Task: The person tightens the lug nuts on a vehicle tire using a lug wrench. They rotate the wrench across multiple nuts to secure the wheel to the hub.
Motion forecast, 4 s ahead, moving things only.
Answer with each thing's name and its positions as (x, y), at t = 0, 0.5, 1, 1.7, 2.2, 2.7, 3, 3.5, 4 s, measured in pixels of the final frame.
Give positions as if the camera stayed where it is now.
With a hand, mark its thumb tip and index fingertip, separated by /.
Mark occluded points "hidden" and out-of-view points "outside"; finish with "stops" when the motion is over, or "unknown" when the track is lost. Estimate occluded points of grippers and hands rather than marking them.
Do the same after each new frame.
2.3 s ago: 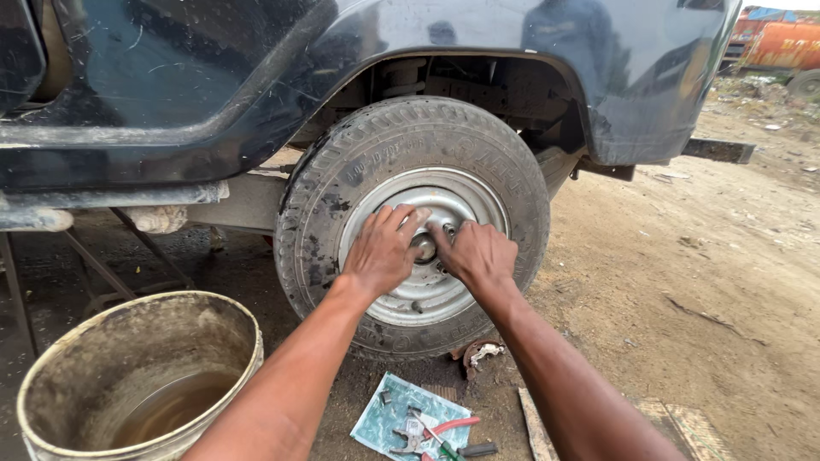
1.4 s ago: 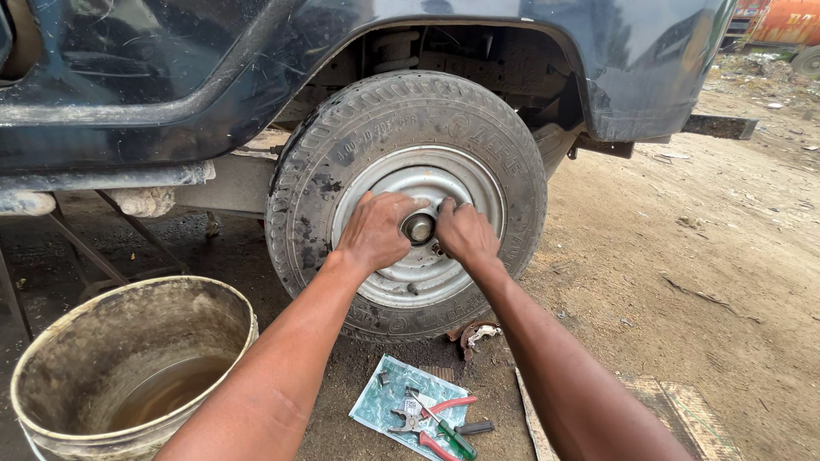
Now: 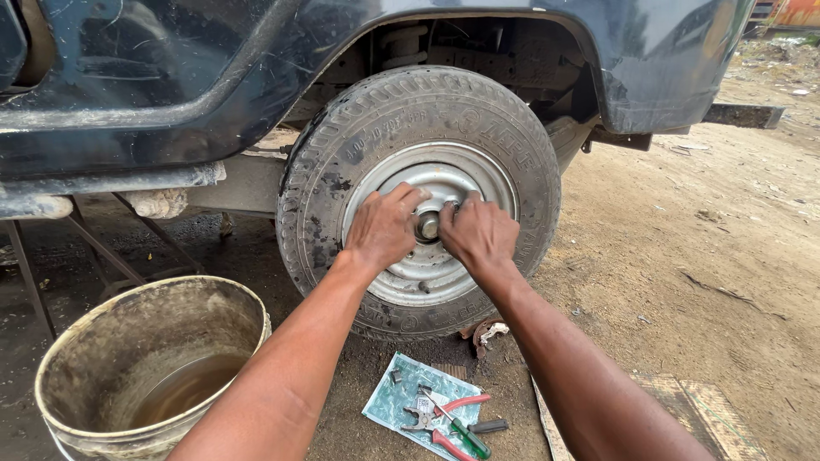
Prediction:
left hand: (414, 217)/(431, 195) (395, 223)/(432, 185) (392, 223)/(434, 192) (401, 223)/(430, 192) (409, 219)/(430, 203) (402, 254)/(414, 239) (392, 263)/(428, 239) (389, 248)/(423, 236) (392, 257)/(427, 232)
right hand: (451, 201)/(469, 218) (450, 195)/(469, 227) (457, 188)/(469, 225) (451, 246)/(470, 250) (448, 239)/(462, 256) (440, 247)/(464, 257) (452, 235)/(463, 220) (457, 238)/(465, 221) (459, 248)/(465, 232)

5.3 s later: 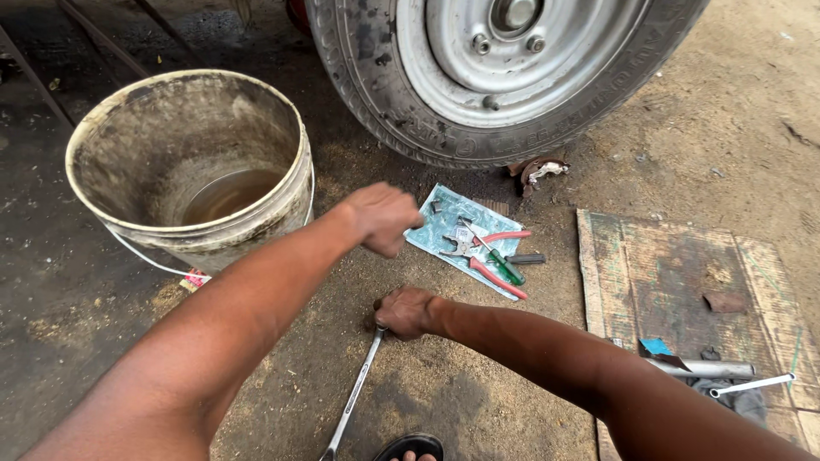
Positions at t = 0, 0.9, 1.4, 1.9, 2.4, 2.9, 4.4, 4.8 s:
long silver ring wrench: (355, 394) (494, 88) (539, 60) (626, 39) (616, 48) (607, 45) (545, 97) (617, 39)
left hand: (378, 231)/(390, 230) (473, 117)/(470, 124) (505, 69)/(516, 60) (465, 50)/(506, 30) (455, 52)/(485, 34) (461, 56)/(496, 2) (476, 31)/(476, 42) (477, 35)/(485, 47)
right hand: (389, 329)/(404, 324) (592, 8)/(571, 44) (533, 65)/(535, 59) (579, 52)/(589, 46) (575, 53)/(591, 54) (563, 53)/(600, 56) (558, 16)/(548, 29) outside

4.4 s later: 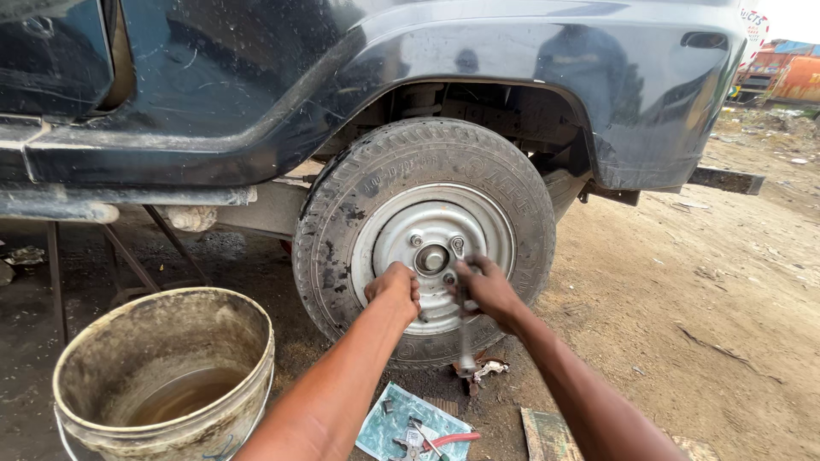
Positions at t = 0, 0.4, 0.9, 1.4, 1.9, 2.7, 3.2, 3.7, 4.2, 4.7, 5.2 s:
long silver ring wrench: (463, 314) (502, 278) (434, 306) (525, 264) (529, 257) (482, 296) (531, 234) (506, 288) (438, 335) (482, 281) (397, 341)
left hand: (411, 270)/(412, 275) (412, 271)/(420, 276) (408, 272)/(413, 278) (416, 270)/(400, 287) (424, 275)/(407, 286) (416, 281)/(408, 286) (411, 281)/(407, 285) (395, 290)/(409, 277) (396, 275)/(393, 269) (403, 278)/(400, 280) (404, 290)/(397, 278)
right hand: (461, 264)/(459, 269) (468, 245)/(467, 252) (461, 249)/(447, 265) (468, 239)/(472, 241) (470, 239)/(475, 242) (462, 241)/(456, 254) (462, 240)/(470, 241) (442, 272)/(448, 280) (418, 282)/(411, 304) (419, 287)/(427, 274) (414, 292)/(396, 303)

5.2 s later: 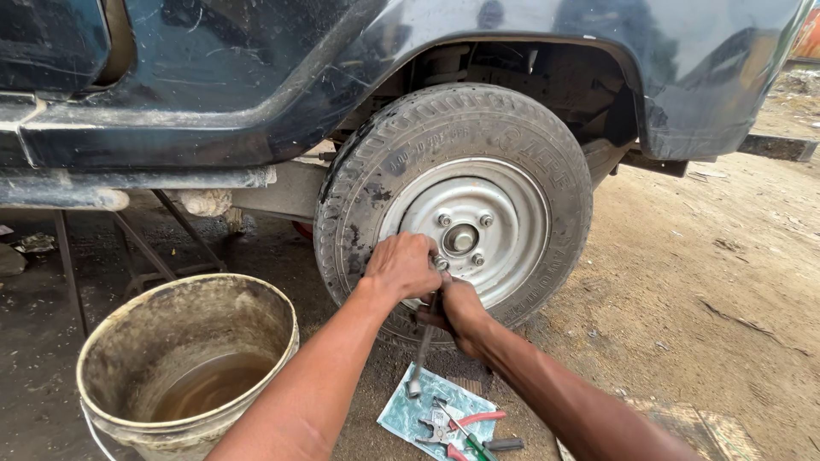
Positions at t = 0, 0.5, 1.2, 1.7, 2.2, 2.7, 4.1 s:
long silver ring wrench: (427, 330) (512, 321) (525, 264) (485, 309) (495, 292) (518, 252) (472, 323)
left hand: (435, 278)/(426, 264) (433, 276)/(443, 259) (425, 273)/(426, 257) (432, 269)/(427, 259) (429, 265)/(420, 266) (424, 270)/(419, 270) (426, 265)/(424, 261)
right hand: (443, 278)/(425, 290) (513, 255)/(502, 272) (452, 266)/(462, 269) (452, 266)/(456, 275) (448, 272)/(448, 275) (452, 271)/(456, 268) (440, 271)/(441, 287)

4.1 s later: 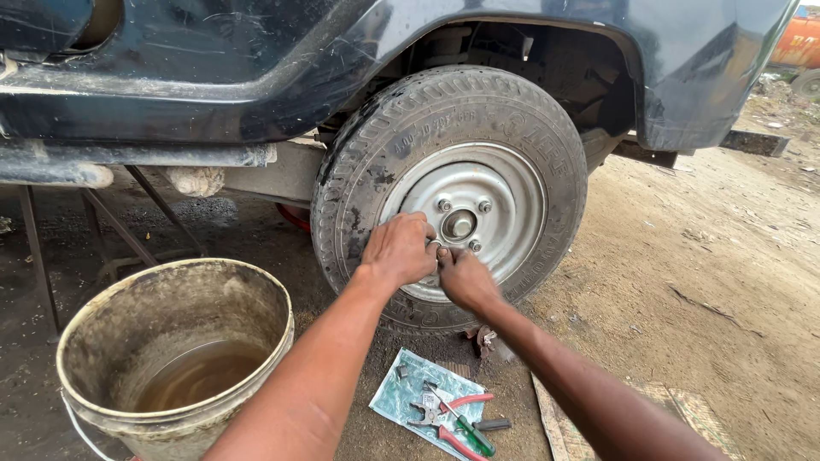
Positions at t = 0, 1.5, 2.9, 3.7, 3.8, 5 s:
long silver ring wrench: (474, 305) (422, 322) (517, 222) (447, 315) (499, 279) (464, 298)
right hand: (443, 253)/(442, 269) (432, 267)/(421, 269) (450, 243)/(455, 234) (444, 252)/(434, 264) (450, 249)/(450, 255) (472, 303)/(471, 327)

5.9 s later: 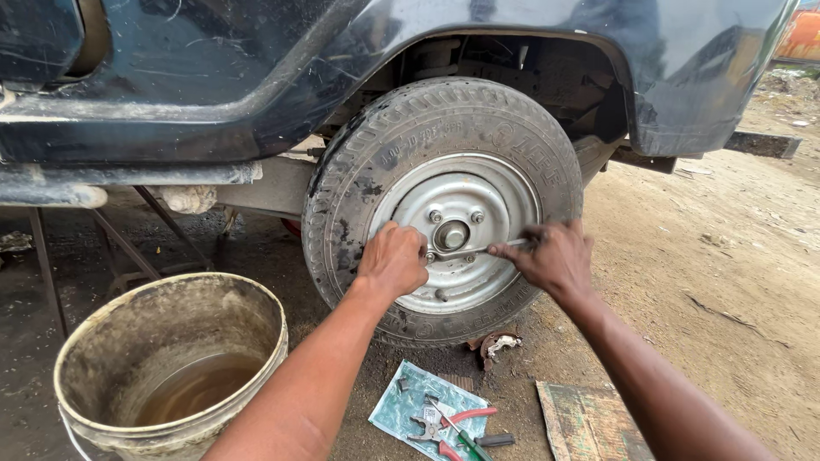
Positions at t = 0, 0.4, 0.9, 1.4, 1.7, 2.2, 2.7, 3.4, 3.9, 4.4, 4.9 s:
long silver ring wrench: (493, 248) (464, 301) (494, 233) (443, 317) (487, 286) (490, 274) (477, 296) (471, 298) (495, 273) (479, 290) (494, 259)
left hand: (417, 266)/(419, 261) (432, 264)/(427, 248) (427, 265)/(416, 261) (428, 261)/(424, 249) (429, 266)/(424, 255) (426, 260)/(417, 250) (427, 264)/(424, 251) (426, 264)/(424, 246) (427, 265)/(423, 256) (427, 260)/(424, 243) (426, 262)/(423, 255)
right hand: (492, 257)/(524, 251) (468, 313)/(471, 337) (490, 245)/(520, 219) (450, 326)/(450, 360) (489, 286)/(498, 304) (489, 278)/(517, 301) (481, 296)/(496, 311) (475, 300)/(494, 312) (493, 275)/(515, 289) (483, 285)/(503, 290) (496, 260)/(519, 272)

